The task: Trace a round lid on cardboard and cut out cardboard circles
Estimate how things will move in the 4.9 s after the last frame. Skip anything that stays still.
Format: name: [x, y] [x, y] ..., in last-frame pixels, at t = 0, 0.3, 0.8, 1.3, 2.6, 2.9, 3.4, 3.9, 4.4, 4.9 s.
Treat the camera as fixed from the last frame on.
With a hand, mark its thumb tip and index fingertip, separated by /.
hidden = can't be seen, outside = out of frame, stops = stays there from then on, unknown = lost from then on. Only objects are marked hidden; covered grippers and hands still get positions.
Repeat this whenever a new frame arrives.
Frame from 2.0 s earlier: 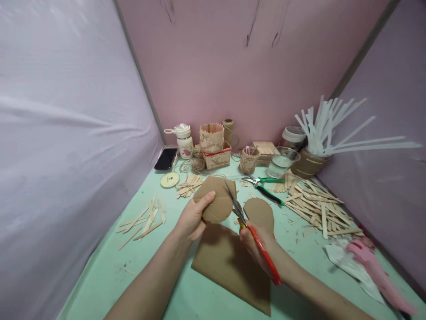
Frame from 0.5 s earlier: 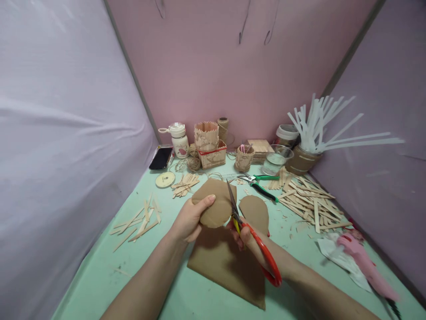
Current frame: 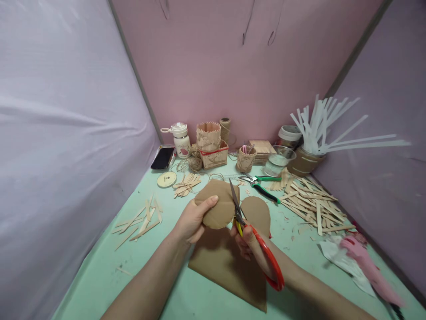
round cardboard piece: [217, 204] [216, 205] [214, 205] [211, 205] [214, 210] [213, 211] [211, 212] [210, 213] [211, 214] [213, 218]
left hand: [219, 196]/[221, 195] [219, 196]/[221, 195] [216, 196]/[218, 195] [213, 197]/[215, 193] [218, 200]/[220, 199] [217, 200]/[219, 198] [217, 201]/[219, 199] [215, 202]/[216, 200] [216, 202]/[218, 201] [220, 207]/[222, 206]
right hand: [245, 226]/[239, 242] [243, 226]/[239, 243] [240, 228]/[239, 245] [237, 228]/[243, 250] [238, 232]/[240, 245] [237, 232]/[244, 245] [236, 232]/[246, 247] [232, 232]/[246, 246] [236, 232]/[242, 246] [238, 232]/[240, 246]

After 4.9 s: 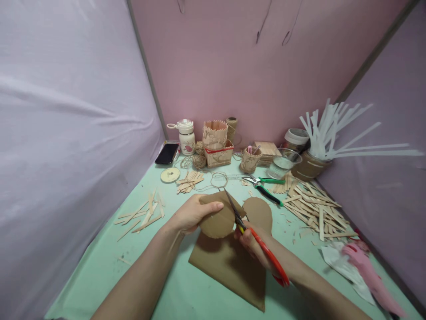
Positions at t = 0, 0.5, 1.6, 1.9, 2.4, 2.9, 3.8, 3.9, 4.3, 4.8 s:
scissors with red and yellow handles: [244, 226] [244, 227] [247, 231] [248, 232] [248, 231] [249, 233] [250, 235] [250, 235] [251, 236] [248, 233]
left hand: [225, 205]/[227, 204] [224, 206]/[226, 205] [226, 213]/[228, 213] [227, 214]/[228, 215] [224, 211]/[223, 211] [222, 208]/[224, 209] [225, 209]/[227, 210] [225, 209]/[227, 210] [223, 211]/[225, 213] [220, 207]/[221, 208]

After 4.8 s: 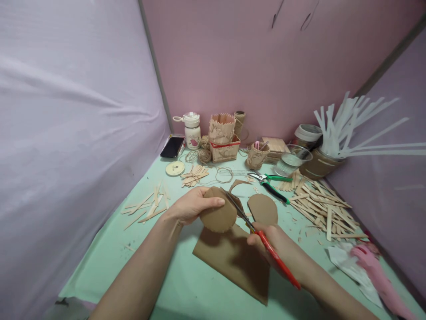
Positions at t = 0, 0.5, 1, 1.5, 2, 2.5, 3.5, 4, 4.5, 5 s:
scissors with red and yellow handles: [254, 228] [250, 227] [250, 227] [252, 229] [250, 226] [250, 230] [252, 232] [256, 215] [252, 220] [252, 219]
round cardboard piece: [218, 211] [220, 212] [221, 215] [219, 217] [218, 212] [221, 220] [220, 221] [227, 199] stops
curved cardboard offcut: [236, 183] [235, 183] [236, 185] [237, 182] [239, 176] [235, 178] [235, 177] [240, 175] [233, 176] [231, 176]
left hand: [226, 201]/[227, 202] [231, 200]/[227, 202] [233, 203]/[230, 205] [231, 207]/[227, 209] [231, 201]/[227, 202] [236, 211]/[233, 211] [234, 214]/[234, 212] [234, 195]/[234, 188] stops
right hand: [243, 235]/[259, 249] [248, 234]/[253, 248] [252, 236]/[252, 249] [243, 234]/[259, 253] [237, 230]/[255, 242] [247, 246]/[249, 247] [242, 244]/[255, 247] [245, 220]/[256, 232] [261, 224]/[239, 233] [257, 223]/[243, 236]

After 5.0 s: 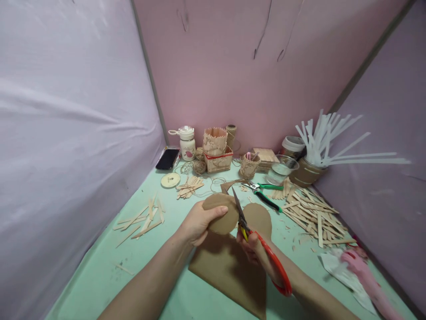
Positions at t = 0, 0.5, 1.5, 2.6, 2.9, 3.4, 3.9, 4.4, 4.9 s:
scissors with red and yellow handles: [246, 228] [246, 228] [245, 231] [249, 238] [249, 238] [251, 238] stops
round cardboard piece: [220, 213] [220, 214] [220, 222] [220, 226] [219, 226] [218, 227] [218, 226] [221, 232] [219, 232]
curved cardboard offcut: [225, 187] [230, 187] [235, 193] [239, 188] [238, 187] [235, 187] [217, 201] stops
left hand: [230, 207]/[230, 201] [228, 208]/[228, 202] [229, 212]/[230, 209] [230, 220]/[231, 217] [229, 220]/[230, 217] [229, 222]/[227, 219] [229, 222]/[228, 219] [232, 228]/[232, 224] [231, 229]/[229, 225]
right hand: [250, 233]/[239, 247] [247, 234]/[246, 254] [243, 239]/[242, 247] [242, 250]/[247, 252] [243, 246]/[250, 255] [241, 248]/[254, 258] [242, 248]/[257, 258] [244, 250]/[254, 257] [243, 248]/[258, 256]

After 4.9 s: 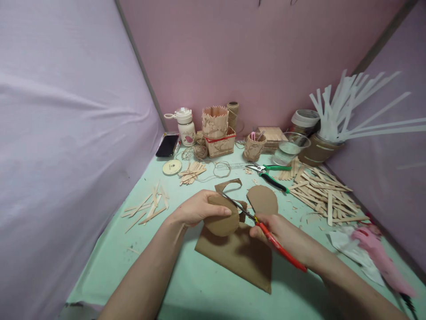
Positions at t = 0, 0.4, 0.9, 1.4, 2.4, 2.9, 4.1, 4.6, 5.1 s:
scissors with red and yellow handles: [257, 221] [268, 191] [277, 190] [265, 200] [272, 196] [275, 193] [292, 185] [284, 186] [300, 183]
round cardboard piece: [222, 216] [228, 204] [226, 193] [237, 211] [231, 206] [238, 202] [228, 177] [233, 190] [244, 201]
teardrop-shaped cardboard piece: [263, 203] [263, 203] [263, 203] [263, 203] [263, 203] [263, 203] [263, 203] [265, 203] [272, 193]
curved cardboard offcut: [221, 187] [236, 168] [255, 190] [232, 177] [231, 178] [234, 180] hidden [209, 193] [209, 193]
left hand: [233, 213]/[232, 209] [224, 182]/[231, 190] [215, 175]/[220, 176] [231, 185]/[235, 192] [225, 180]/[230, 179] [226, 184]/[227, 188] [220, 178]/[219, 173] [226, 186]/[220, 176] [235, 194]/[231, 186]
right hand: [247, 231]/[263, 237] [276, 185]/[260, 208] [283, 186]/[262, 204] [292, 195]/[259, 223] unknown

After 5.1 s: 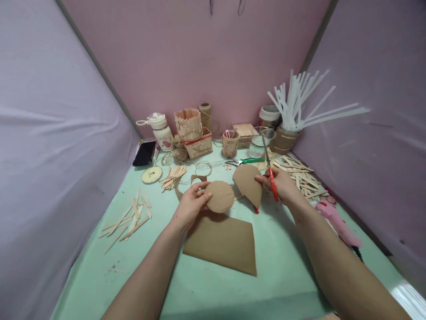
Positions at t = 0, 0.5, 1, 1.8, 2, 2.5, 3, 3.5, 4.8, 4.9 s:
scissors with red and yellow handles: [270, 172] [268, 170] [243, 190] [264, 178] [258, 179] [232, 211] [231, 208] stops
round cardboard piece: [220, 196] [224, 227] stops
teardrop-shaped cardboard piece: [248, 185] [245, 185] [230, 221] [231, 193] [220, 181] [194, 179] [196, 183] [196, 185] [197, 190] [197, 190]
left hand: [214, 192]/[211, 184] [217, 199]/[218, 200] [221, 202]/[228, 214] [226, 201]/[230, 197] [220, 197]/[218, 188] [209, 188]/[201, 178] [213, 190]/[209, 187] [215, 191]/[212, 188] [211, 189]/[212, 186] [211, 189]/[211, 186]
right hand: [252, 176]/[265, 177] [249, 177]/[262, 178] [232, 210]/[243, 201] [242, 185]/[251, 186] [249, 183]/[246, 189] [232, 225]/[224, 222] [229, 219]/[222, 222] [231, 214]/[225, 227] [236, 214]/[225, 225] [236, 214]/[227, 227]

